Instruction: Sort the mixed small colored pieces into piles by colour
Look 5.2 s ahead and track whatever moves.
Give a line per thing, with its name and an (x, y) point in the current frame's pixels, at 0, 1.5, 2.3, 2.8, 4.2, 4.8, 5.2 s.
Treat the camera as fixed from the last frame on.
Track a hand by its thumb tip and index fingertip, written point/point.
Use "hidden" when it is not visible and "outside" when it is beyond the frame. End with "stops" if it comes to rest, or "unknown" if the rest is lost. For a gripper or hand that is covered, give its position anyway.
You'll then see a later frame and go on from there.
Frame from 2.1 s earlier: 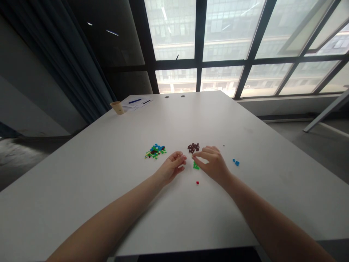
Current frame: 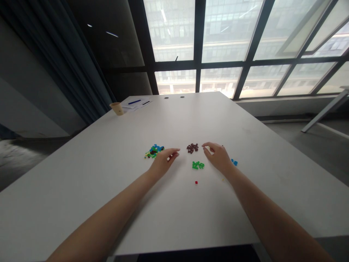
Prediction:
small green piece: (178, 153) (196, 168) (196, 169) (196, 169) hidden hidden hidden
small pale yellow piece: hidden hidden hidden hidden (187, 158) (202, 163) (201, 164)
left hand: (178, 155)/(180, 152) (176, 153)/(177, 152) (166, 153)/(165, 152) (166, 151)/(167, 152) (184, 160)/(186, 159) (189, 167)/(193, 166) (190, 168)/(193, 168)
right hand: (206, 149)/(202, 148) (198, 169)/(195, 169) (201, 160)/(200, 162) (201, 160)/(201, 162) (189, 160)/(189, 159) (203, 166)/(202, 167) (203, 166)/(201, 168)

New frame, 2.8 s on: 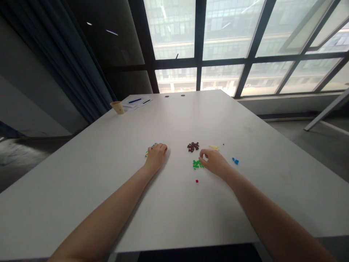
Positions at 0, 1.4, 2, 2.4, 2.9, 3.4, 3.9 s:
small pale yellow piece: hidden (186, 157) (202, 162) (201, 162) (220, 150) (219, 149) (216, 147)
small pale yellow piece: hidden hidden hidden (191, 165) (188, 162) (189, 157) (186, 158)
left hand: (165, 150)/(167, 151) (183, 158)/(185, 157) (189, 165)/(193, 164) (190, 166)/(193, 166) (186, 163)/(189, 166) (189, 157)/(188, 158) (185, 157)/(188, 159)
right hand: (202, 158)/(201, 160) (189, 159)/(188, 158) (204, 164)/(202, 165) (203, 165)/(201, 166) (222, 150)/(222, 150) (205, 146)/(202, 145) (189, 158)/(186, 158)

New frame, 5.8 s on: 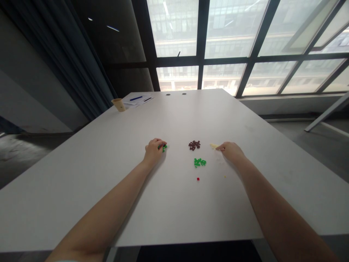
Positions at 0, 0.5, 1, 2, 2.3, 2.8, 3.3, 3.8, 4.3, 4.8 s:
small green piece: hidden hidden hidden hidden (181, 149) (188, 154) (188, 153) (195, 158) (201, 159) (199, 167)
left hand: (162, 145)/(167, 145) (163, 145)/(167, 145) (163, 145)/(166, 145) (167, 144)/(170, 145) (180, 149)/(179, 147) (187, 156)/(186, 154) (186, 155)/(185, 153) (187, 156)/(186, 154) (176, 146)/(177, 145) (162, 143)/(164, 142)
right hand: (222, 150)/(216, 149) (222, 151)/(216, 149) (223, 151)/(216, 149) (220, 148)/(214, 146) (204, 148)/(198, 145) (191, 155)/(190, 156) (193, 155)/(192, 156) (197, 158)/(196, 160) (204, 159)/(200, 161) (206, 165)/(200, 168)

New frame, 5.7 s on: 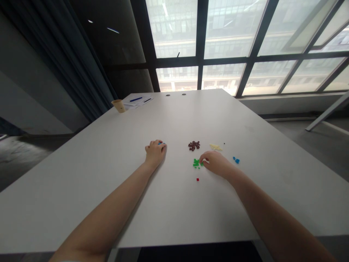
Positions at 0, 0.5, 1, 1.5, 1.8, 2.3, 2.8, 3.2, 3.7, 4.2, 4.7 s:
small green piece: hidden hidden hidden (191, 158) (190, 161) (194, 157) (202, 169) stops
small brown piece: hidden hidden hidden hidden hidden hidden hidden hidden hidden (174, 148) (188, 157)
left hand: (165, 148)/(167, 147) (165, 147)/(167, 147) (167, 147)/(168, 148) (189, 155)/(190, 155) (190, 158)/(192, 159) (190, 158)/(191, 155) (162, 148)/(163, 147) (156, 147)/(159, 148) (163, 149)/(164, 148) (175, 149)/(174, 146) (188, 158)/(190, 152)
right hand: (205, 162)/(199, 164) (206, 162)/(201, 163) (206, 161)/(201, 161) (202, 154)/(198, 156) (197, 156)/(193, 154) (198, 158)/(195, 159) (204, 169)/(200, 170) (205, 169)/(202, 172) (202, 164)/(199, 166) (201, 158)/(200, 160) (196, 157)/(190, 154)

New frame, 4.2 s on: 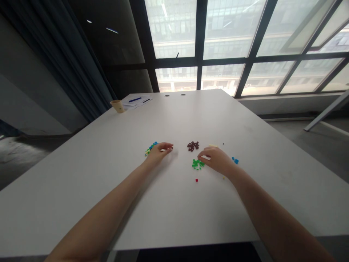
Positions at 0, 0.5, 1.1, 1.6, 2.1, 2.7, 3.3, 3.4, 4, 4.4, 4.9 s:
small brown piece: (172, 148) (186, 157) (203, 150) (201, 149) (200, 148) hidden hidden hidden hidden hidden hidden
small brown piece: hidden hidden hidden hidden hidden hidden (211, 159) (211, 160) (191, 155) (189, 155) (194, 152)
left hand: (173, 149)/(173, 146) (187, 158)/(189, 152) (164, 151)/(165, 150) (160, 150)/(162, 150) (162, 150)/(163, 150) (158, 150)/(160, 150) (178, 157)/(180, 156) (179, 157)/(181, 157) (192, 159)/(190, 156) (189, 156)/(189, 156) (186, 154)/(185, 153)
right hand: (200, 158)/(198, 160) (194, 157)/(189, 154) (205, 150)/(203, 150) (205, 151)/(203, 153) (205, 150)/(202, 149) (202, 155)/(198, 154) (212, 161)/(210, 159) (213, 161)/(211, 161) (193, 156)/(193, 158) (193, 153)/(191, 154) (196, 153)/(193, 152)

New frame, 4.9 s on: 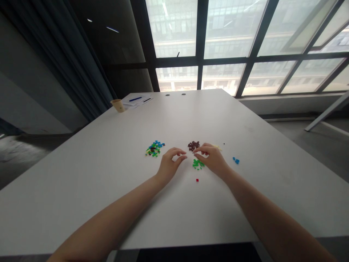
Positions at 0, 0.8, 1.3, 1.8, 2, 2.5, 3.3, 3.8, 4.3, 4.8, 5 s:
small brown piece: (194, 154) (201, 148) (200, 148) hidden hidden hidden hidden hidden hidden hidden hidden
small brown piece: hidden (164, 146) (164, 148) (185, 152) (187, 154) (189, 156) (200, 150) (200, 151) (200, 149) (200, 149) hidden
small blue piece: hidden hidden hidden hidden hidden hidden hidden hidden hidden (163, 148) (176, 148)
left hand: (186, 155)/(185, 155) (154, 145)/(161, 143) (163, 150)/(165, 150) (182, 153)/(186, 154) (185, 155)/(187, 150) (188, 157)/(185, 154) (180, 151)/(179, 149) (151, 144)/(155, 141) (162, 149)/(162, 149) (164, 149)/(165, 147) (173, 151)/(177, 149)
right hand: (196, 154)/(193, 153) (206, 152)/(202, 151) (208, 150)/(204, 148) (200, 153)/(195, 152) (191, 158)/(189, 154) (192, 157)/(190, 157) (204, 150)/(201, 150) (205, 154)/(200, 153) (209, 150)/(204, 149) (211, 148)/(205, 146) (203, 152)/(198, 150)

